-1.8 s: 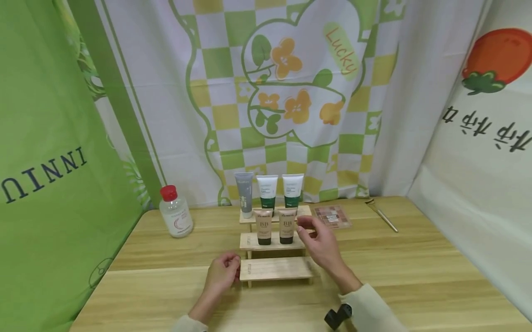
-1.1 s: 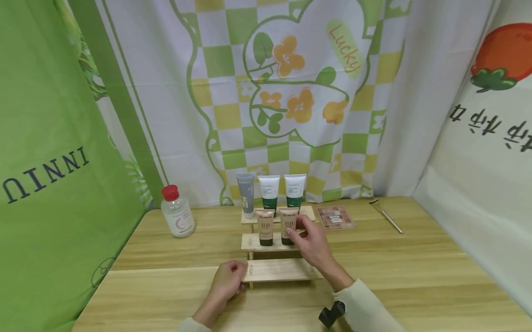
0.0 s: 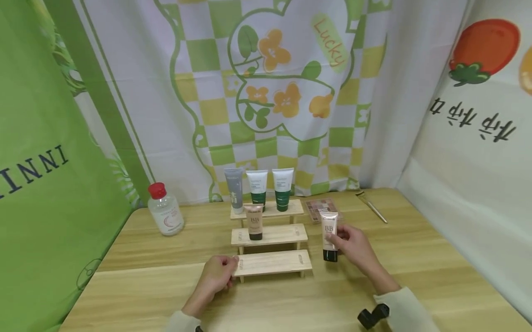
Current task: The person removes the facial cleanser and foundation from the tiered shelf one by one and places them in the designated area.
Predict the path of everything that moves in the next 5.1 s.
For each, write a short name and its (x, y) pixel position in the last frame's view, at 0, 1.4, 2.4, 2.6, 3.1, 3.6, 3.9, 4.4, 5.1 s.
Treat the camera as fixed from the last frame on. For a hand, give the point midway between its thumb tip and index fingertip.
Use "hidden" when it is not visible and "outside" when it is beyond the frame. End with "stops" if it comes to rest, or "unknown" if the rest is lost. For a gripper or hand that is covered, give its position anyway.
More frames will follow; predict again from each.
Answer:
beige BB cream tube: (330, 236) (331, 256) stops
beige BB cream tube: (254, 222) (254, 222) (256, 222) (256, 223) (308, 232) (351, 248) (350, 253) (351, 255) hidden
right hand: (330, 232) (328, 227) (259, 220) (259, 220) (310, 229) (352, 246) (351, 252) (356, 253) (299, 190)

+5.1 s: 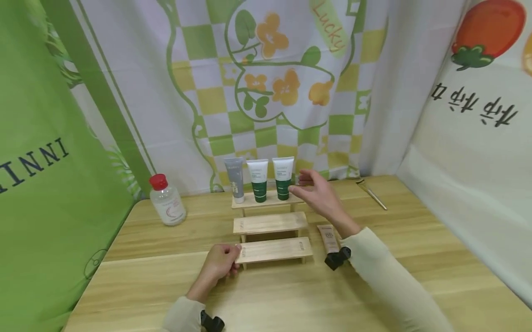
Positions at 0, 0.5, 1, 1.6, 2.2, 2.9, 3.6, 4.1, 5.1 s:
white and green cleanser tube: (283, 178) (283, 180) (283, 180) (305, 185) (350, 200) (375, 225) (373, 242) stops
right hand: (298, 179) (286, 181) (287, 182) (307, 187) (351, 201) (375, 227) (376, 239) (378, 239) (322, 183)

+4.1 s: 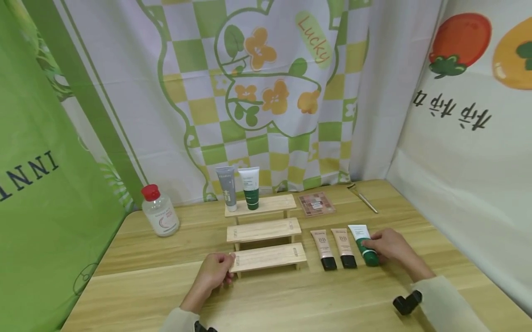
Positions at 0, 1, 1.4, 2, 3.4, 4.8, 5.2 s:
white and green cleanser tube: (250, 188) (250, 188) (250, 188) (251, 191) (308, 192) (385, 239) (383, 239)
right hand: (369, 241) (312, 188) (273, 187) (256, 192) (312, 198) (391, 245) (386, 242)

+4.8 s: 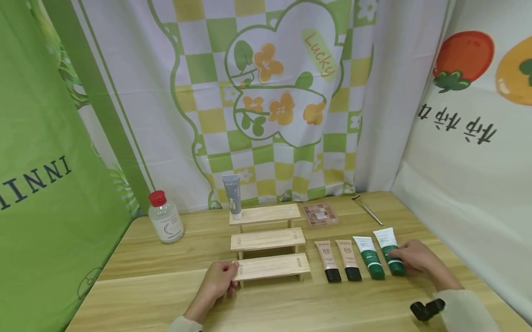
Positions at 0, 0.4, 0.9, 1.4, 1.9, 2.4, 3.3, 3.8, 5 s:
right hand: (396, 257) (391, 254) (397, 250) (384, 222) (328, 210) (284, 203) (235, 199) (233, 200) unknown

